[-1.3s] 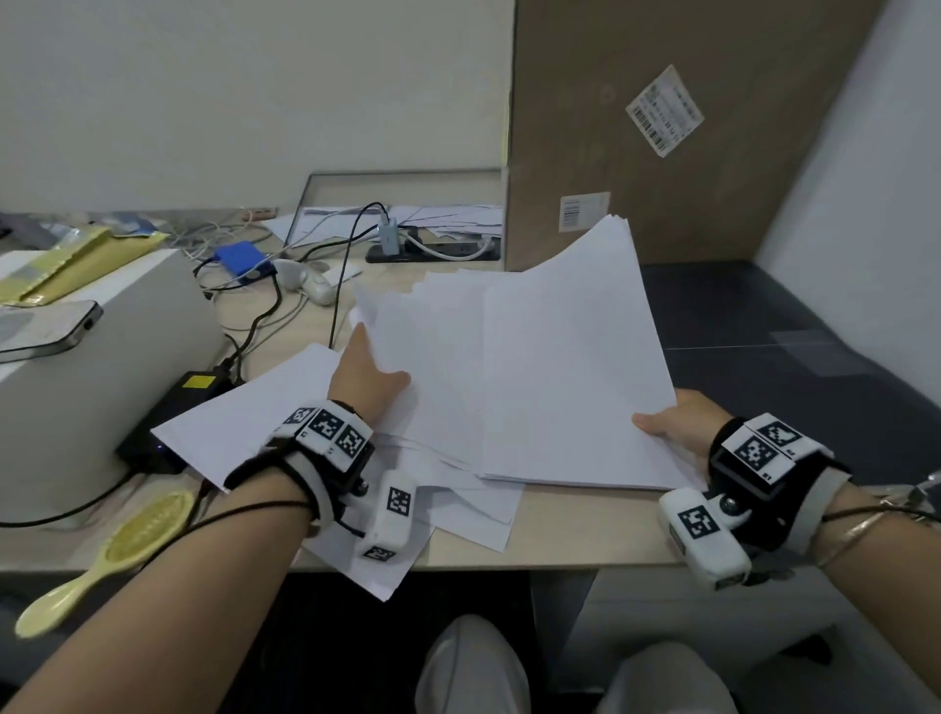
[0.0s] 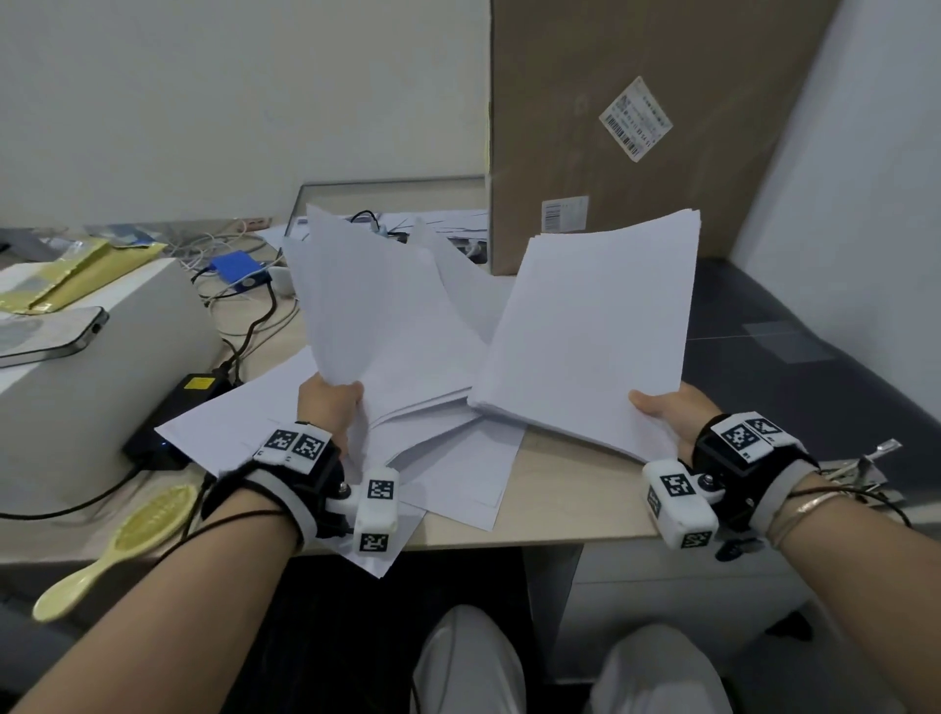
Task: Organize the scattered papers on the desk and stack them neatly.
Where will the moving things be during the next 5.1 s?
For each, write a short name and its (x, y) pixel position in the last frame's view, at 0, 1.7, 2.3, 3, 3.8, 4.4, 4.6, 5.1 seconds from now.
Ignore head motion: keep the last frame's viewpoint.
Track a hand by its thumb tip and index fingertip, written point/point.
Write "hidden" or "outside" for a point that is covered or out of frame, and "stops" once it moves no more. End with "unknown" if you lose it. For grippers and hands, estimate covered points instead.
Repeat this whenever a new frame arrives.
stack of white paper: (591, 336) (464, 354) (441, 363) (441, 407) (435, 381) (428, 384) (484, 395) (476, 375)
bunch of loose white sheets: (394, 324) (552, 312) (543, 318) (566, 328) (602, 296) (595, 307) (516, 382) hidden
left hand: (355, 390)/(357, 388) (399, 378)/(389, 408) (389, 401)/(390, 391) (394, 435)/(397, 421) (376, 421)/(387, 410) (398, 400)/(413, 400) (410, 382)/(435, 419) (422, 421)/(429, 409)
right hand: (627, 395)/(628, 386) (534, 354)/(549, 360) (548, 348)/(566, 350) (569, 394)/(578, 394) (642, 353)/(640, 347) (665, 347)/(657, 327) (598, 398)/(592, 385) (548, 398)/(568, 369)

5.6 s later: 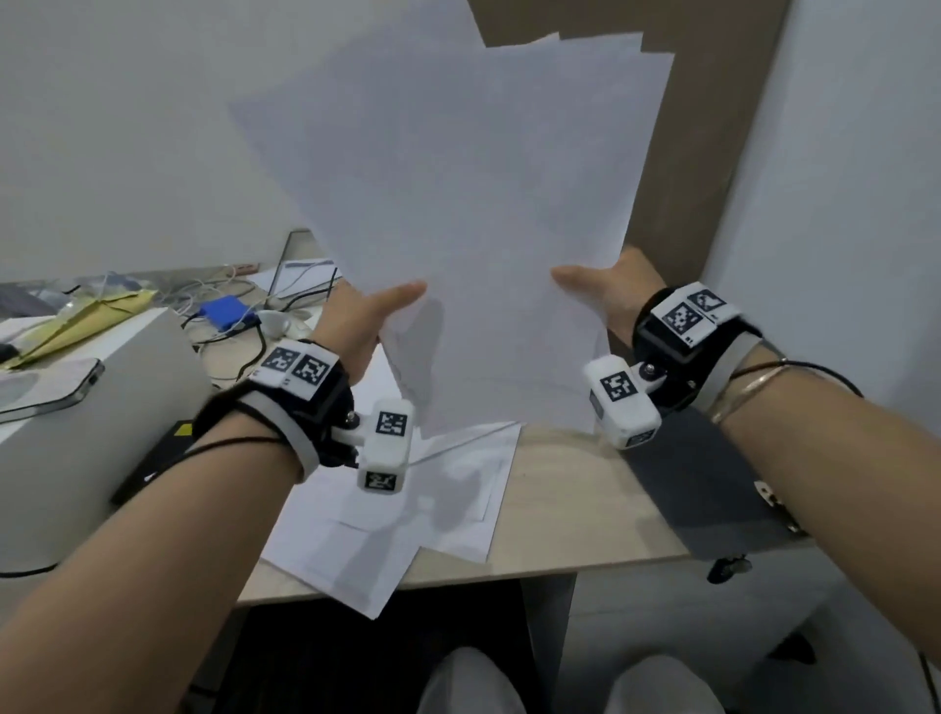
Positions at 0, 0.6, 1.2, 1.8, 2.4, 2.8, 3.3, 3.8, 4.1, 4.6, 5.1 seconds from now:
stack of white paper: (485, 236) (506, 293) (507, 293) (509, 277) (500, 300) (555, 331) (536, 375) (534, 379) (553, 361) (526, 368) (536, 363)
scattered white sheets: (390, 508) (390, 508) (390, 508) (390, 508) (390, 508) (363, 439) (386, 432) (385, 422) (397, 421) (394, 414) (403, 415)
left hand: (424, 291)/(414, 264) (451, 295)/(453, 275) (455, 235)/(417, 209) (464, 270)/(453, 256) (444, 359)/(433, 354) (396, 438)/(344, 428) (409, 399)/(365, 385) (383, 417)/(346, 402) (417, 402)/(390, 389) (358, 427)/(326, 414) (373, 422)/(325, 418)
right hand: (550, 274)/(555, 260) (556, 312)/(563, 283) (554, 314)/(563, 285) (547, 335)/(557, 316) (567, 385)/(561, 366) (613, 405)/(609, 387) (595, 426)/(596, 408) (591, 429)/(587, 418) (614, 421)/(599, 405) (586, 419)/(573, 405) (598, 417)/(584, 400)

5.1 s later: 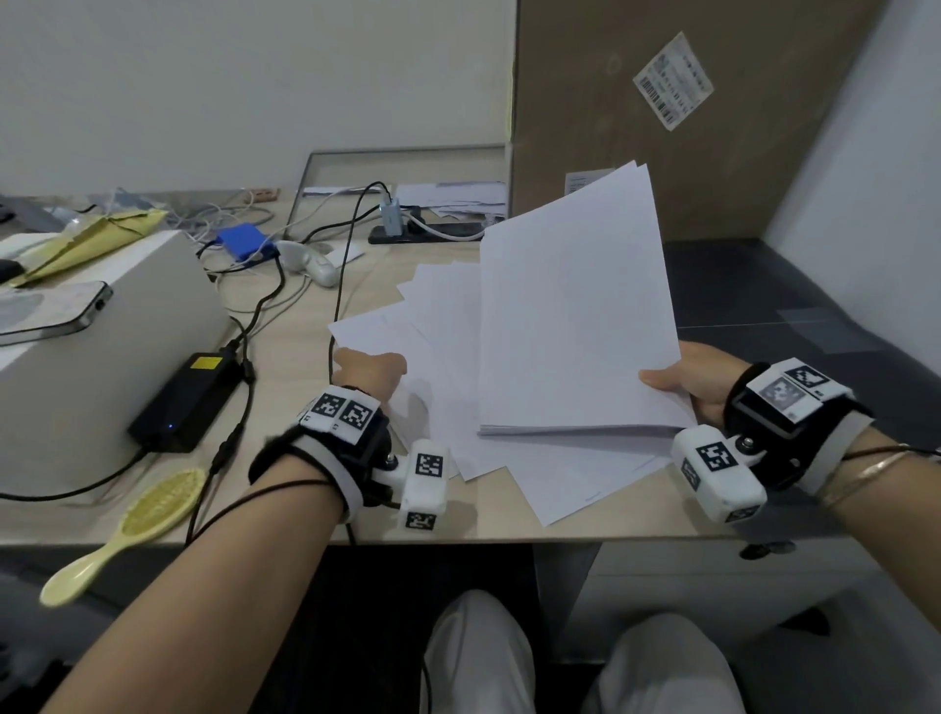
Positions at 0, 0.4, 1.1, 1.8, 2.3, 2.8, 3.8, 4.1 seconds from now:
stack of white paper: (576, 317) (583, 318) (563, 334) (506, 297) (520, 315) (515, 401) (506, 356) (498, 269)
scattered white sheets: (434, 368) (452, 347) (469, 308) (362, 122) (400, 77) (446, 269) hidden hidden
single white sheet: hidden hidden hidden (577, 121) (626, 120) (625, 156) (508, 340) hidden
left hand: (395, 369)/(345, 362) (426, 347)/(420, 345) (458, 356)/(463, 369) (433, 336)/(440, 316) (438, 340)/(448, 327) (439, 404)/(447, 395) (436, 385)/(436, 343) (420, 322)/(425, 278)
right hand: (641, 381)/(626, 361) (648, 382)/(633, 363) (636, 387)/(613, 374) (573, 330)/(591, 312) (641, 216)/(656, 230) (731, 162)/(718, 170) (608, 354)/(637, 333) (608, 270)/(598, 255)

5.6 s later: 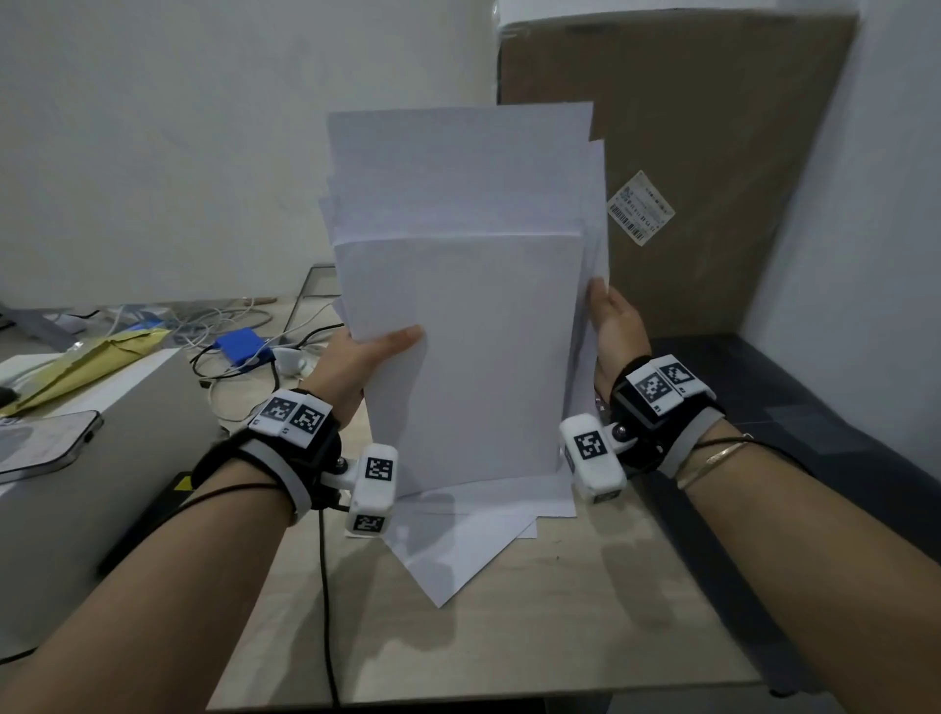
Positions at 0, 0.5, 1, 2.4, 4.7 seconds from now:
stack of white paper: (470, 339) (468, 344) (462, 355) (455, 359) (490, 524)
left hand: (417, 332)/(414, 312) (424, 340)/(415, 322) (418, 338)/(408, 319) (411, 350)/(390, 333) (408, 495)/(394, 497)
right hand: (591, 275)/(578, 279) (579, 309)/(572, 326) (527, 321)/(540, 311) (523, 388)/(530, 366) (756, 372)/(765, 385)

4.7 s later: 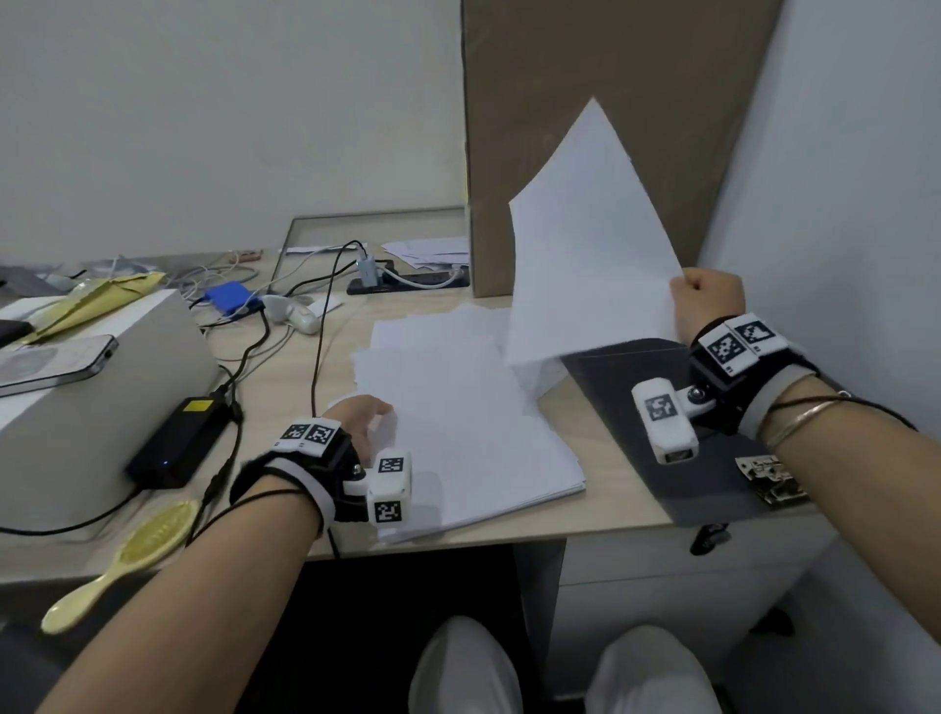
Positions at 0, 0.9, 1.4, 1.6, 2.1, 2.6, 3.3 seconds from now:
stack of white paper: (463, 434) (467, 404) (468, 299) (468, 300) (586, 323) (585, 340) (563, 387)
single white sheet: (588, 250) (467, 397) hidden hidden hidden hidden hidden
few fanned white sheets: hidden hidden (456, 452) (456, 452) (441, 393) (440, 403) (450, 463)
left hand: (391, 409)/(379, 416) (409, 415)/(395, 367) (430, 342)/(403, 308) (428, 343)/(419, 332) (431, 389)/(421, 375) (439, 404)/(426, 400) (387, 394)/(358, 373)
right hand: (681, 288)/(686, 297) (521, 403)/(552, 370) (515, 343)/(514, 317) (510, 356)/(513, 341) (630, 361)/(635, 354) (631, 376)/(632, 365) (617, 413)/(616, 407)

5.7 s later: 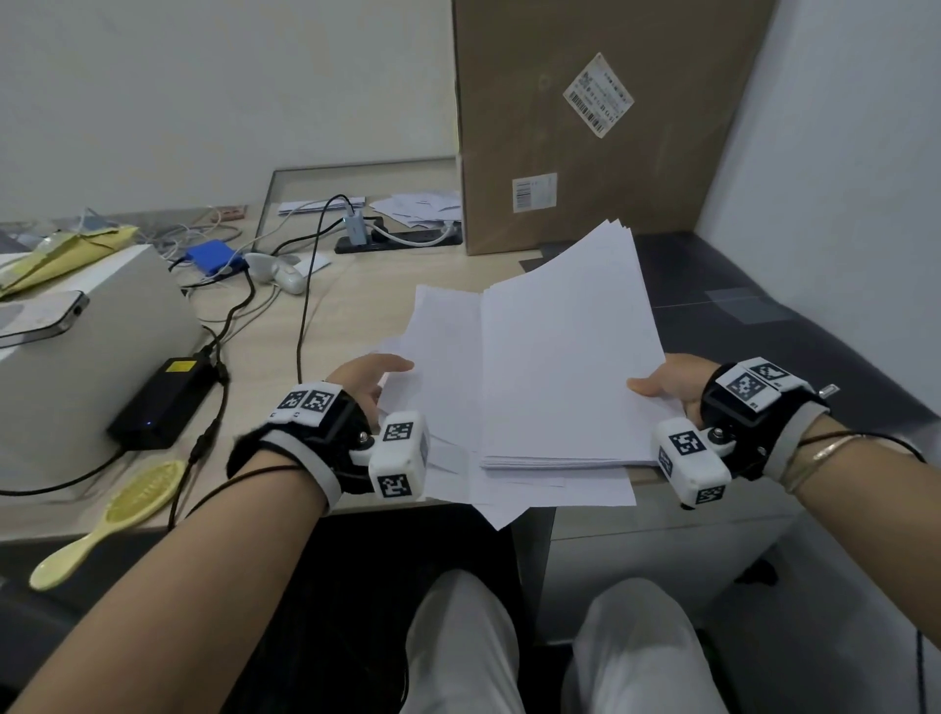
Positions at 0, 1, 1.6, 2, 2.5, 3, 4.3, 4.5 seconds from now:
stack of white paper: (568, 361) (553, 342) (528, 432) (528, 432) (528, 432) (528, 432) (528, 432) hidden
few fanned white sheets: (448, 405) (304, 281) (422, 312) (451, 321) (463, 361) (456, 355) (484, 306) (485, 300)
left hand: (417, 370)/(393, 384) (284, 343)/(265, 338) (344, 360)/(342, 351) (367, 343)/(382, 354) (392, 377)/(398, 379) (407, 392)/(398, 389) (392, 362)/(396, 358) (410, 366)/(413, 363)
right hand: (629, 389)/(632, 380) (623, 371)/(624, 374) (576, 300)/(578, 342) (586, 334)/(605, 341) (567, 360)/(570, 359) (511, 384)/(515, 406) (580, 314)/(577, 316) (561, 325)/(565, 327)

